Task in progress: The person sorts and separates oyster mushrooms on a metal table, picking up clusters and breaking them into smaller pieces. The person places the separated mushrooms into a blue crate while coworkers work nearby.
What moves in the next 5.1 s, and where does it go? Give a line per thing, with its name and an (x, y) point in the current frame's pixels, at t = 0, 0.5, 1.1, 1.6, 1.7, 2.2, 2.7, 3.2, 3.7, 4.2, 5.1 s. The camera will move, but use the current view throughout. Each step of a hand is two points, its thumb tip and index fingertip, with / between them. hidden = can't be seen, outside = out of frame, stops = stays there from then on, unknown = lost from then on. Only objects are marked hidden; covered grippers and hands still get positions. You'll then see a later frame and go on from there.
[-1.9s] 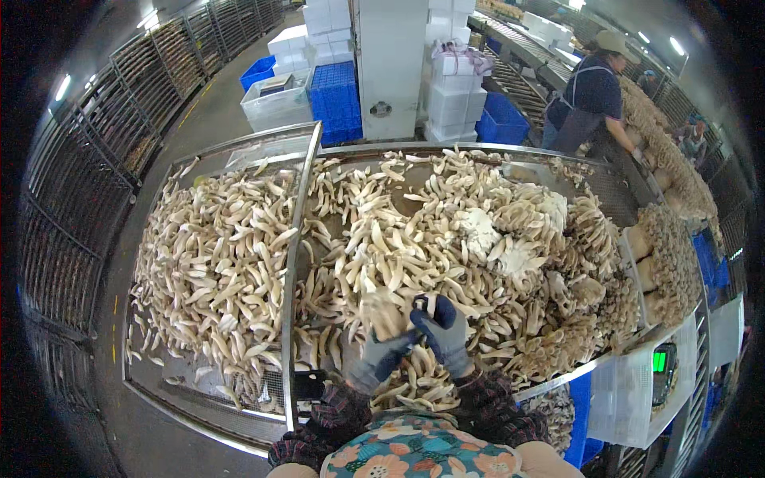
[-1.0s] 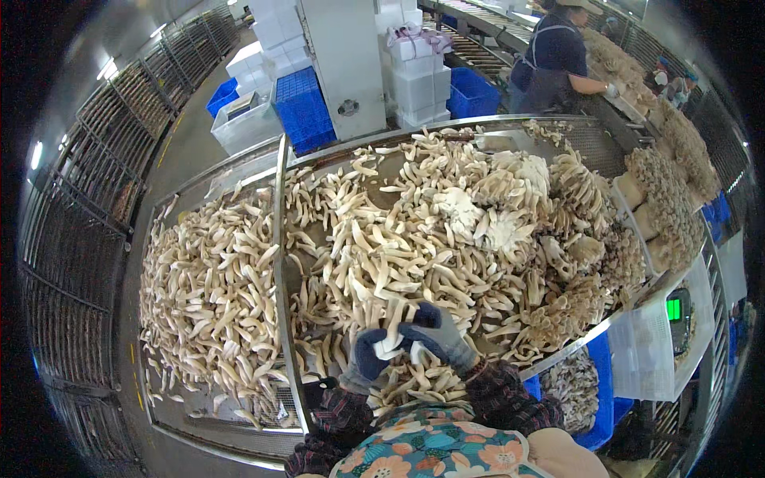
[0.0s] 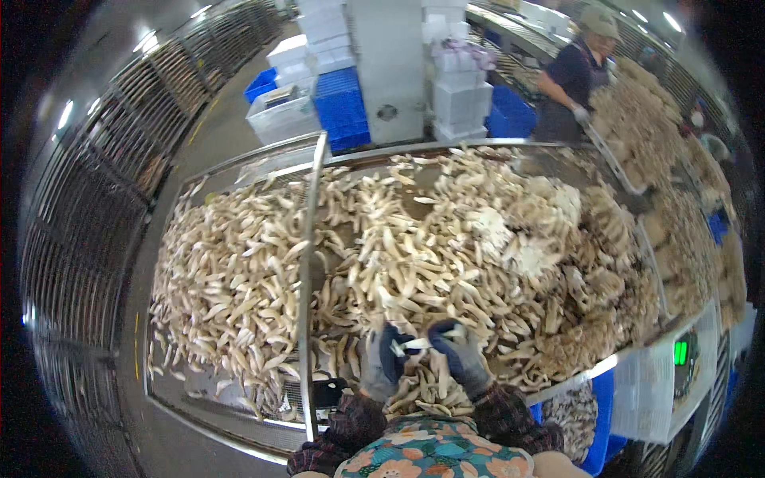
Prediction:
small oyster mushroom cluster: (412, 343) (422, 307) hidden hidden hidden hidden hidden hidden hidden hidden hidden
large handful of separated mushrooms: hidden hidden hidden (417, 305) (412, 316) (407, 234) (237, 216) hidden hidden hidden hidden
large handful of separated mushrooms: hidden hidden hidden hidden hidden hidden hidden (404, 230) (398, 234) (251, 219) hidden
left hand: (387, 330)/(401, 323) (424, 320)/(404, 301) (400, 304)/(391, 284) (406, 383)/(383, 351) (400, 358)/(367, 327) (397, 266)/(389, 245) (217, 254)/(194, 247) (376, 316)/(347, 297) (378, 239)/(358, 221) (241, 244)/(208, 239) (425, 275)/(402, 244)
right hand: (434, 335)/(434, 327) (429, 314)/(436, 290) (432, 325)/(453, 300) (446, 379)/(460, 333) (438, 325)/(451, 288) (435, 251)/(428, 245) (268, 198)/(259, 182) (462, 205)/(450, 161) (394, 232)/(385, 224) (237, 197)/(231, 192) (436, 278)/(426, 250)

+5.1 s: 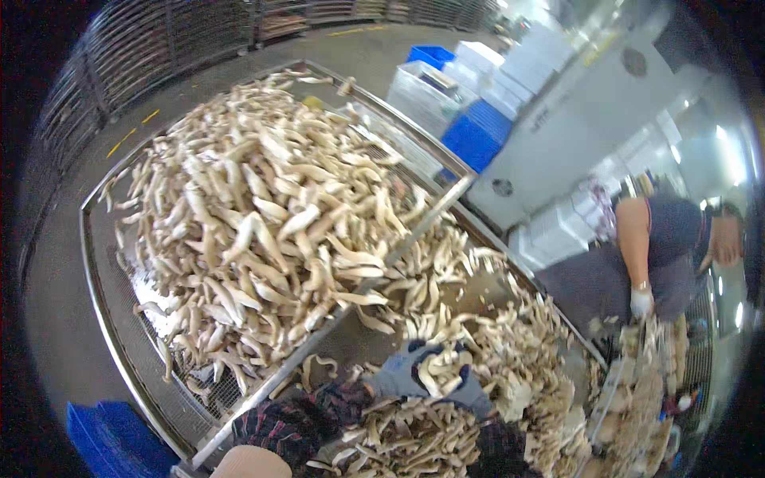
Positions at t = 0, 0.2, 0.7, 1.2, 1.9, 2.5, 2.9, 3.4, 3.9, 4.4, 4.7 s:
small handful of separated mushrooms: (442, 368) (425, 336) hidden hidden hidden hidden hidden hidden hidden hidden hidden
small handful of separated mushrooms: hidden hidden hidden hidden hidden (382, 444) (394, 382) hidden hidden hidden hidden
left hand: (433, 393)/(438, 347) (421, 356)/(405, 321) (358, 439)/(356, 391) (384, 404)/(390, 376) (346, 418)/(340, 396) (325, 464)/(331, 425) (371, 406)/(364, 371) (360, 353)/(342, 323) (387, 389)/(388, 364) (385, 390)/(387, 370) (372, 392)/(371, 369)
right hand: (431, 391)/(442, 357) (426, 365)/(428, 313) (426, 417)/(458, 378) (405, 437)/(426, 413) (425, 380)/(445, 365) (405, 467)/(446, 442) (384, 423)/(417, 396) (429, 227)/(442, 218) (431, 384)/(440, 360) (403, 427)/(433, 395) (344, 440)/(359, 409)

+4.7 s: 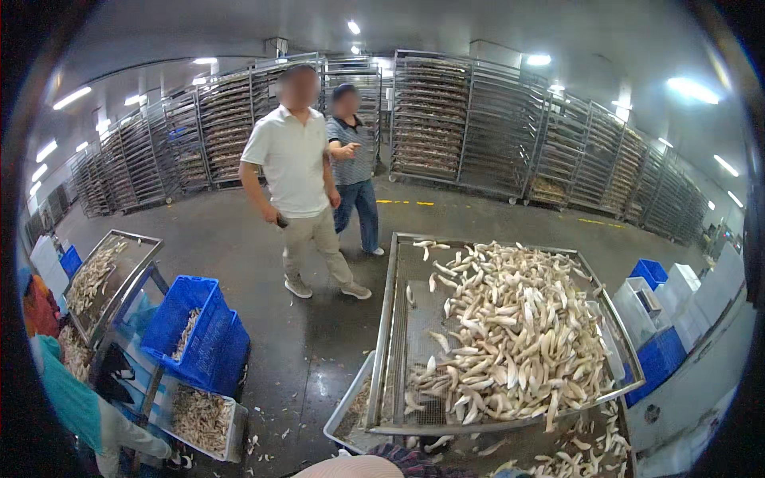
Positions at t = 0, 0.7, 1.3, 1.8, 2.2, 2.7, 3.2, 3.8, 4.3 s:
handful of separated mushrooms: hidden hidden outside outside outside (567, 361) hidden hidden hidden
left hand: outside/(519, 468) outside outside/(491, 459) outside/(542, 468) outside (553, 355)/(549, 326) (520, 388)/(545, 360) (500, 326)/(513, 300) (463, 339)/(463, 330)
right hand: (506, 475)/(529, 462) outside outside outside outside (594, 371)/(600, 357) (543, 372)/(566, 352) (545, 301)/(565, 298) (519, 365)/(534, 344)

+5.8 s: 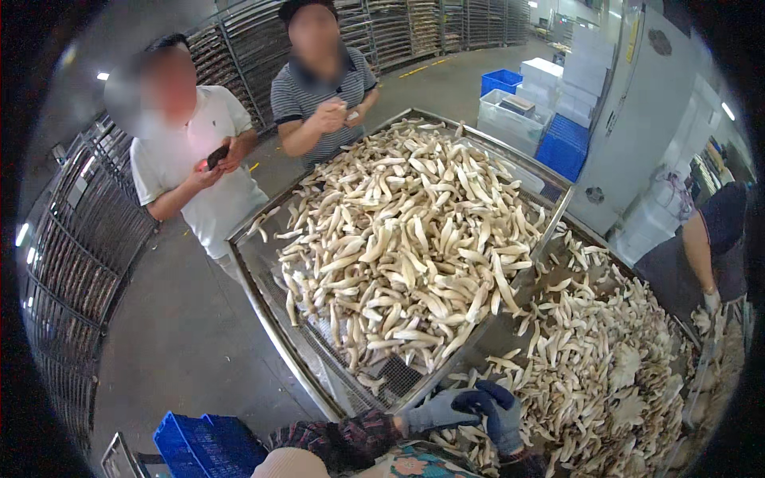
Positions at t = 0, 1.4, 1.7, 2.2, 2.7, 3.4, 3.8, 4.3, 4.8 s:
left hand: (477, 414)/(482, 402) (486, 408)/(495, 381) (495, 431)/(505, 402) (487, 451)/(498, 434) (467, 451)/(476, 445) (434, 455)/(442, 447) (412, 466)/(418, 457) outside/(388, 472) outside/(461, 465)
right hand: (479, 393)/(476, 386) (493, 405)/(499, 386) (508, 407)/(505, 395) (521, 435)/(515, 433) unknown

